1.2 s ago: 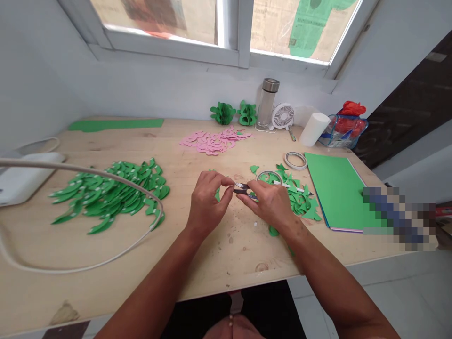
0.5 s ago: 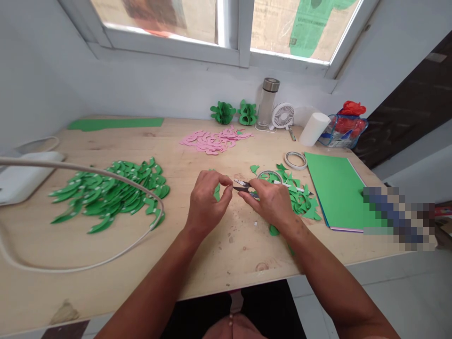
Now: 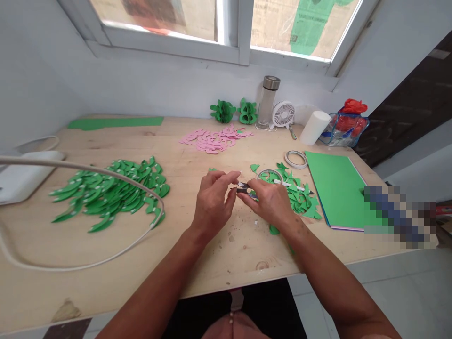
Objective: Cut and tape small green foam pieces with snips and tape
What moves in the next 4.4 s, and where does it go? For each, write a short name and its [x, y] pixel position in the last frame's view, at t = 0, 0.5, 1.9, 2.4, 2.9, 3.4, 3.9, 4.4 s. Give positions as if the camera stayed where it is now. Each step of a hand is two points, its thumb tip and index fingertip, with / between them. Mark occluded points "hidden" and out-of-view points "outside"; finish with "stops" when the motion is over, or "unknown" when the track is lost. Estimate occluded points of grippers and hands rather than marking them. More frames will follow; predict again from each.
small metal thread snips: [244, 188] [245, 189] [244, 190] [246, 191] [245, 191] [244, 191] [247, 186] [258, 178]
left hand: [234, 189]/[240, 175] [235, 189]/[243, 177] [233, 188]/[237, 173] [235, 189]/[243, 174] [234, 189]/[244, 175] [234, 188]/[238, 173] [231, 183]/[222, 165] [231, 184]/[221, 168]
right hand: [239, 194]/[249, 191] [238, 195]/[248, 192] [238, 196]/[249, 193] [238, 196]/[248, 192] [237, 197]/[248, 193] [237, 197]/[248, 193] [244, 191]/[252, 189] [257, 181]/[263, 177]

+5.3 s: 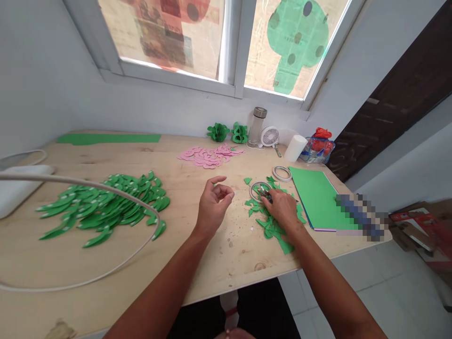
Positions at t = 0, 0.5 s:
small metal thread snips: [266, 196] [276, 204]
right hand: [264, 197]/[270, 197] [231, 201]/[233, 199]

